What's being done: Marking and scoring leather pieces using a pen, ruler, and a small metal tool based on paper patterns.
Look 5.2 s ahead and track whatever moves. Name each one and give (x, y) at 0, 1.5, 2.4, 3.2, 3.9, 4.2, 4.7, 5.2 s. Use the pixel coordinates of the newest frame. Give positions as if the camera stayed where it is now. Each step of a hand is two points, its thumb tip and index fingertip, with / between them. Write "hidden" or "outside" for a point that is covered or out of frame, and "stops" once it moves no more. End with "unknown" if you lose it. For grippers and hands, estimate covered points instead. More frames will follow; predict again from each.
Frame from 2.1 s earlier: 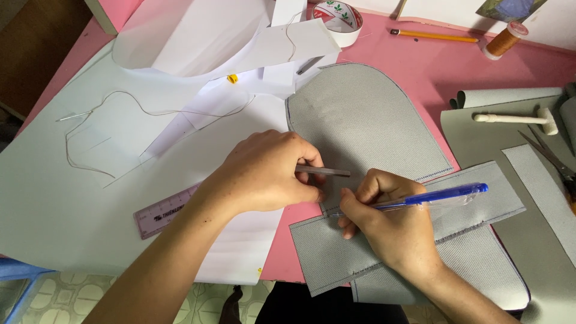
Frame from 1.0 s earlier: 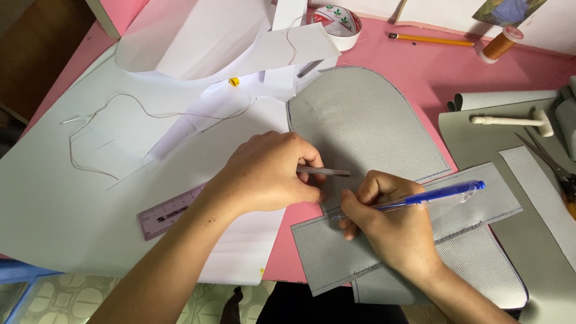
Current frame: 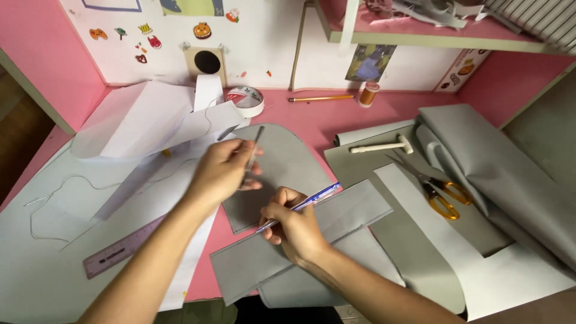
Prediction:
blue ballpoint pen: (301, 206) (396, 167) (393, 167) (393, 167) (390, 172) (388, 172) stops
metal pronged stitching chisels: (253, 157) (330, 168) stops
left hand: (250, 143)/(261, 153) (330, 161)/(328, 164) (329, 162)/(328, 163) (329, 162)/(328, 163) (333, 166)/(329, 170) stops
right hand: (262, 209)/(279, 213) (346, 172)/(362, 180) (349, 171)/(358, 180) (348, 172)/(357, 180) (341, 176)/(361, 181) (344, 176)/(361, 186) stops

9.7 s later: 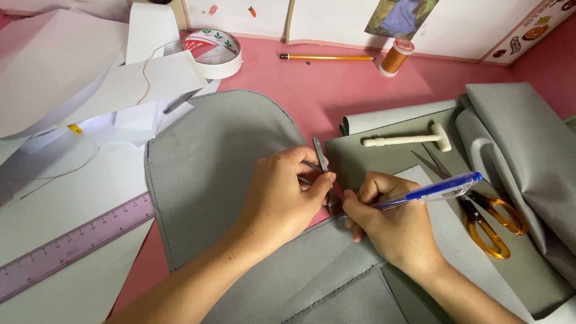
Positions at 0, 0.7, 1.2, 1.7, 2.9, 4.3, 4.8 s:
blue ballpoint pen: (410, 196) (416, 196) (407, 198) (407, 197) (427, 184) (421, 189) (422, 199)
left hand: (334, 176)/(328, 175) (333, 176)/(328, 174) (332, 176)/(328, 176) (331, 176)/(327, 174) (323, 178)/(318, 181) stops
right hand: (344, 194)/(368, 217) (346, 187)/(370, 212) (338, 193)/(362, 218) (339, 194)/(365, 217) (358, 175)/(389, 195) (343, 188)/(366, 204) (343, 191)/(360, 199)

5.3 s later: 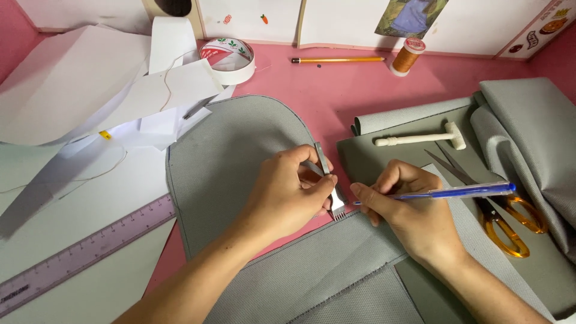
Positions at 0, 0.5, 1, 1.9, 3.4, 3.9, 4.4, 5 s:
blue ballpoint pen: (434, 194) (424, 196) (418, 195) (448, 194) (418, 197) (416, 197) stops
right hand: (353, 190)/(376, 201) (346, 199)/(371, 213) (345, 200)/(365, 216) (369, 183)/(385, 201) (348, 193)/(378, 215) (349, 195)/(375, 215) (347, 199)/(362, 215) (342, 201)/(359, 216)

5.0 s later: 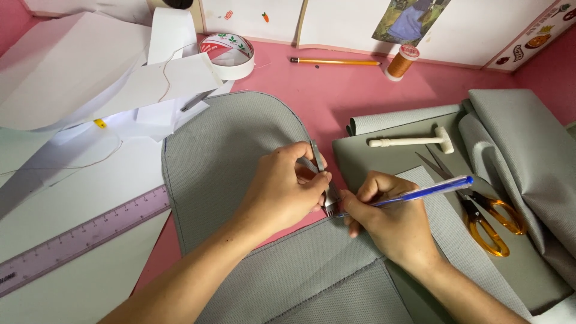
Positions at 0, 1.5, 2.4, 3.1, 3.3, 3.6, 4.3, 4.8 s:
blue ballpoint pen: (405, 197) (404, 197) (400, 198) (400, 197) (421, 188) (421, 183) (410, 189) (408, 194)
left hand: (327, 176)/(326, 172) (327, 175)/(321, 177) (328, 175)/(321, 178) (330, 175)/(322, 177) (328, 175)/(326, 171) (325, 172)/(323, 164) (320, 179)/(318, 175) (315, 181)/(316, 169)
right hand: (337, 198)/(352, 213) (339, 195)/(365, 214) (335, 192)/(362, 215) (338, 193)/(364, 214) (356, 176)/(378, 193) (359, 170)/(385, 188) (343, 181)/(373, 196) (339, 185)/(355, 205)

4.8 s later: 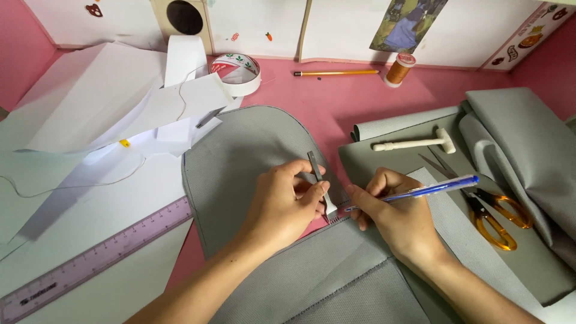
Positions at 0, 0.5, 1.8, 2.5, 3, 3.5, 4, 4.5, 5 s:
blue ballpoint pen: (412, 193) (410, 194) (403, 199) (401, 199) (399, 200) (400, 200) (411, 197) (399, 202) (399, 201)
right hand: (347, 188)/(363, 206) (346, 192)/(361, 208) (342, 204)/(357, 217) (341, 197)/(370, 218) (340, 197)/(368, 218) (342, 199)/(372, 217) (349, 195)/(363, 211) (337, 203)/(353, 219) (339, 205)/(353, 219)

